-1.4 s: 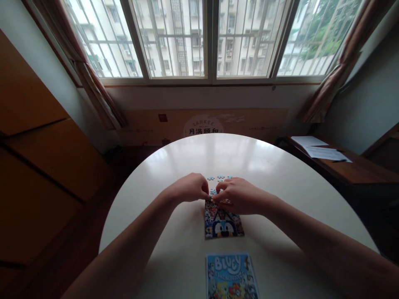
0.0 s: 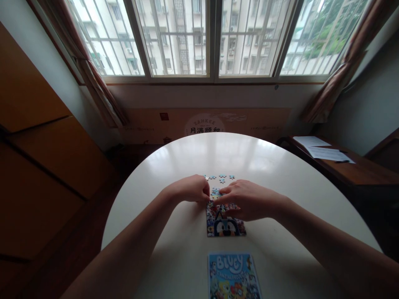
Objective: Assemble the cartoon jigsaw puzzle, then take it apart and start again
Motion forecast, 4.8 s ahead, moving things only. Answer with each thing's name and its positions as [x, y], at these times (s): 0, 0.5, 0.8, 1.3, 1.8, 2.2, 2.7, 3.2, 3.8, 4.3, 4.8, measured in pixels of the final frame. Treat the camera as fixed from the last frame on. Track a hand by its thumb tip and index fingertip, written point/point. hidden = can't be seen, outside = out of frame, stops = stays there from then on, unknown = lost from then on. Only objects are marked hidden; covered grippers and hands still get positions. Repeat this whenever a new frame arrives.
right hand: [226, 214]/[214, 209] [227, 221]/[215, 213] [228, 221]/[213, 213] [230, 224]/[213, 207] [229, 222]/[214, 208] [229, 221]/[214, 209] [227, 217]/[216, 210] [223, 217]/[213, 208] [223, 224]/[211, 211] stops

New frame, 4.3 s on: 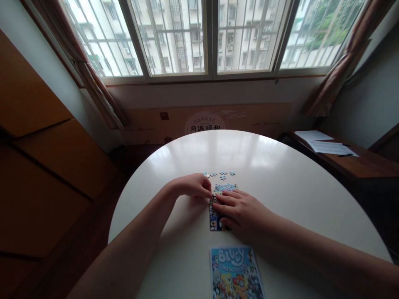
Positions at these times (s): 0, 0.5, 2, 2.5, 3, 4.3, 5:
small jigsaw piece: [213, 197] [214, 196] [214, 197] [214, 198] [215, 198] [207, 175] [213, 178]
left hand: [209, 198]/[208, 199] [213, 200]/[211, 198] [214, 199]/[211, 198] [212, 201]/[212, 201] [211, 200]/[210, 203] [210, 178]/[210, 180] [206, 171]/[205, 172]

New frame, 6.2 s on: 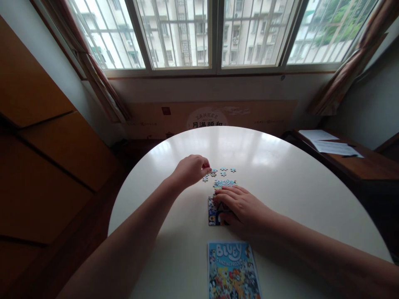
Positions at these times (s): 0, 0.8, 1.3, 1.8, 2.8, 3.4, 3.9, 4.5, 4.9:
small jigsaw piece: [209, 170] [213, 196] [215, 193] [207, 181] [207, 181] hidden hidden hidden hidden
small jigsaw piece: hidden hidden hidden [203, 174] [213, 202] [216, 200] [215, 201] stops
left hand: [209, 170]/[208, 172] [210, 197]/[212, 200] [212, 195]/[212, 197] [204, 173]/[204, 174] [210, 203]/[210, 204] [212, 205]/[216, 204] stops
right hand: [223, 215]/[213, 201] [224, 215]/[213, 207] [223, 216]/[213, 208] [225, 217]/[213, 208] [227, 218]/[214, 210] [228, 218]/[213, 212] [229, 218]/[217, 205] stops

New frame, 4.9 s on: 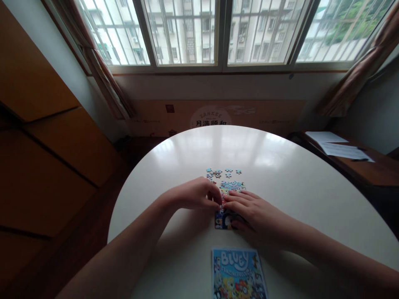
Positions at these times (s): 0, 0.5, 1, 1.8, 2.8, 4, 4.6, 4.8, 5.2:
partly assembled cartoon jigsaw puzzle: [233, 206] [233, 206] [233, 206] [233, 206] [239, 216] stops
small jigsaw piece: [221, 206] [222, 202] [223, 202] [219, 202] [230, 195] stops
left hand: [219, 209]/[223, 209] [222, 205]/[222, 203] [222, 205]/[226, 203] [215, 202]/[218, 203] [221, 189]/[222, 190] [223, 221]/[227, 212] stops
right hand: [235, 221]/[222, 208] [235, 222]/[221, 207] [235, 222]/[221, 207] [235, 222]/[222, 208] [241, 205]/[244, 208] [233, 200]/[232, 202] [233, 196]/[231, 199] stops

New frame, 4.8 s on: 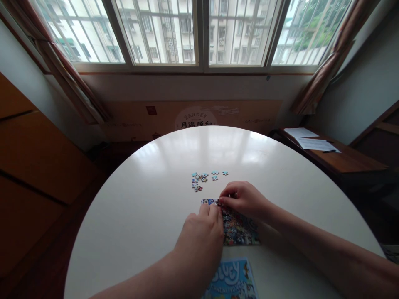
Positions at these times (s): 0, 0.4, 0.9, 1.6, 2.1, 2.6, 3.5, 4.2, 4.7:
small jigsaw piece: [218, 202] [218, 202] [220, 202] [219, 205] [220, 205] [222, 205] [228, 186] [227, 184] [214, 199]
left hand: [212, 231]/[217, 220] [211, 232]/[218, 218] [212, 229]/[215, 223] [218, 211]/[217, 216] [220, 211]/[216, 214] [219, 212]/[216, 216] [221, 212]/[216, 212] [210, 205]/[211, 195] [209, 207]/[213, 200]
right hand: [222, 200]/[220, 203] [221, 200]/[220, 203] [222, 201]/[220, 203] [222, 204]/[221, 208] [222, 203]/[221, 207] [223, 204]/[224, 208] [233, 181]/[230, 180] [226, 197]/[220, 199] [219, 199]/[216, 205]

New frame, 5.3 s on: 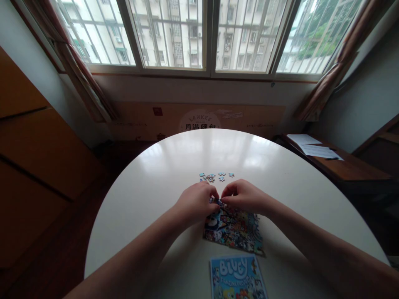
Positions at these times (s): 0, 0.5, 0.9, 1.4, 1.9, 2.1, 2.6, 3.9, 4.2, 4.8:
small jigsaw piece: [220, 201] [230, 188] [227, 188] [216, 200] [215, 201] stops
left hand: [217, 207]/[219, 202] [218, 208]/[219, 201] [215, 201]/[214, 196] [212, 206]/[213, 203] [212, 206]/[213, 204] [211, 205]/[214, 204] [214, 208]/[213, 204] [215, 211]/[217, 206] [216, 212]/[215, 213] [216, 213]/[214, 212]
right hand: [225, 201]/[223, 204] [231, 187]/[229, 189] [228, 187]/[223, 188] [220, 201]/[216, 202] [220, 201]/[217, 203] [220, 200]/[217, 202] [220, 202]/[217, 204] stops

